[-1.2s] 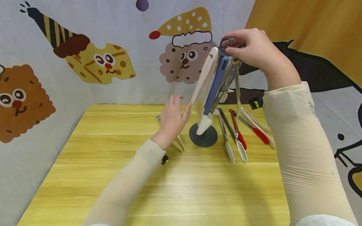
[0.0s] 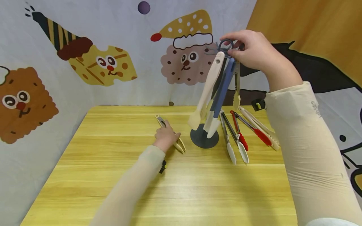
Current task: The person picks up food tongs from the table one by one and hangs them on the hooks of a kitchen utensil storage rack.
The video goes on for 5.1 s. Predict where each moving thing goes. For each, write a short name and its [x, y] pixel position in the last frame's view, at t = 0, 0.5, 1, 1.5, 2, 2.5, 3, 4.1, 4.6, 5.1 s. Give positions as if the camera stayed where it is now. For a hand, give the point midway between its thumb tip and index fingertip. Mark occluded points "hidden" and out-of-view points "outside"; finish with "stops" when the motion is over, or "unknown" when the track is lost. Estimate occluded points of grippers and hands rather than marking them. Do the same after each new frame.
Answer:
small yellow and steel tongs: [171, 135] [172, 135] [169, 135] [166, 135] [161, 130] [161, 130] [161, 130] [164, 118] [167, 111] [169, 106]
left hand: [173, 126] [175, 128] [171, 130] [167, 131] [161, 131] [160, 135] [159, 137] [160, 125] [164, 119] [167, 115]

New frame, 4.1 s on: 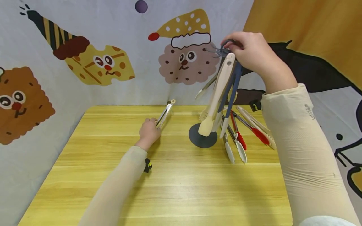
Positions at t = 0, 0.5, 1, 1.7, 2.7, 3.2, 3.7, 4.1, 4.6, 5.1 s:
small yellow and steel tongs: [162, 117] [165, 111] [167, 105] [174, 98] [181, 91] [185, 87] [189, 84] [192, 83] [197, 84] [200, 84]
left hand: [158, 124] [162, 119] [165, 115] [172, 109] [180, 103] [183, 101] [185, 99] [188, 97] [192, 98] [195, 98]

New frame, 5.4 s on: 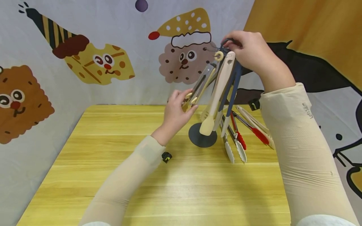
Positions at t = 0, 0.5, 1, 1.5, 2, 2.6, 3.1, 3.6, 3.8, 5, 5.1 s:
small yellow and steel tongs: [202, 84] [204, 85] [204, 86] [207, 86] [219, 86] stops
left hand: [197, 97] [199, 99] [201, 101] [204, 102] [205, 100] [201, 60] [226, 43] [232, 45] [230, 46] [226, 40] [226, 41]
right hand: [227, 41] [227, 42] [224, 42] [228, 41] [229, 40] [237, 39] [248, 44] [264, 57] [264, 65] [262, 89] [262, 89]

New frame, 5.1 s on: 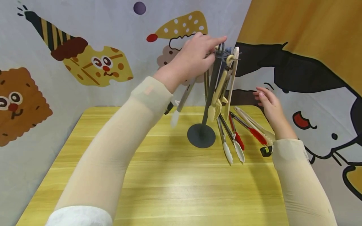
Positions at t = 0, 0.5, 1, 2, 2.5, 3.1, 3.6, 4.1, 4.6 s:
right hand: [259, 90] [256, 100] [253, 112] [244, 128] [244, 131] [245, 134] [245, 135] [245, 133] [245, 137]

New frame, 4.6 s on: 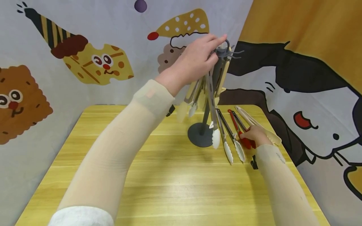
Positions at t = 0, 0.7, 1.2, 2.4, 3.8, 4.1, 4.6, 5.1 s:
red and steel tongs: [242, 128] [241, 128] [241, 128] [248, 94] [242, 85] [240, 84] [236, 85] [234, 86]
right hand: [245, 136] [245, 136] [245, 135] [249, 105] [240, 101] [239, 100] [237, 101] [233, 101]

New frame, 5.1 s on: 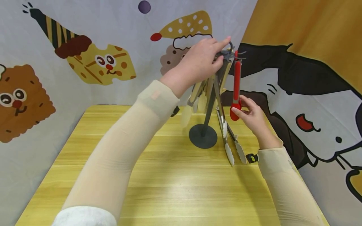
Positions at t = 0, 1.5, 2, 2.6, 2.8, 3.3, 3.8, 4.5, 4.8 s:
red and steel tongs: [236, 88] [225, 87] stops
right hand: [236, 102] [233, 100] [241, 111] [234, 132] [233, 136] [231, 142] [231, 141] [239, 141] [240, 143]

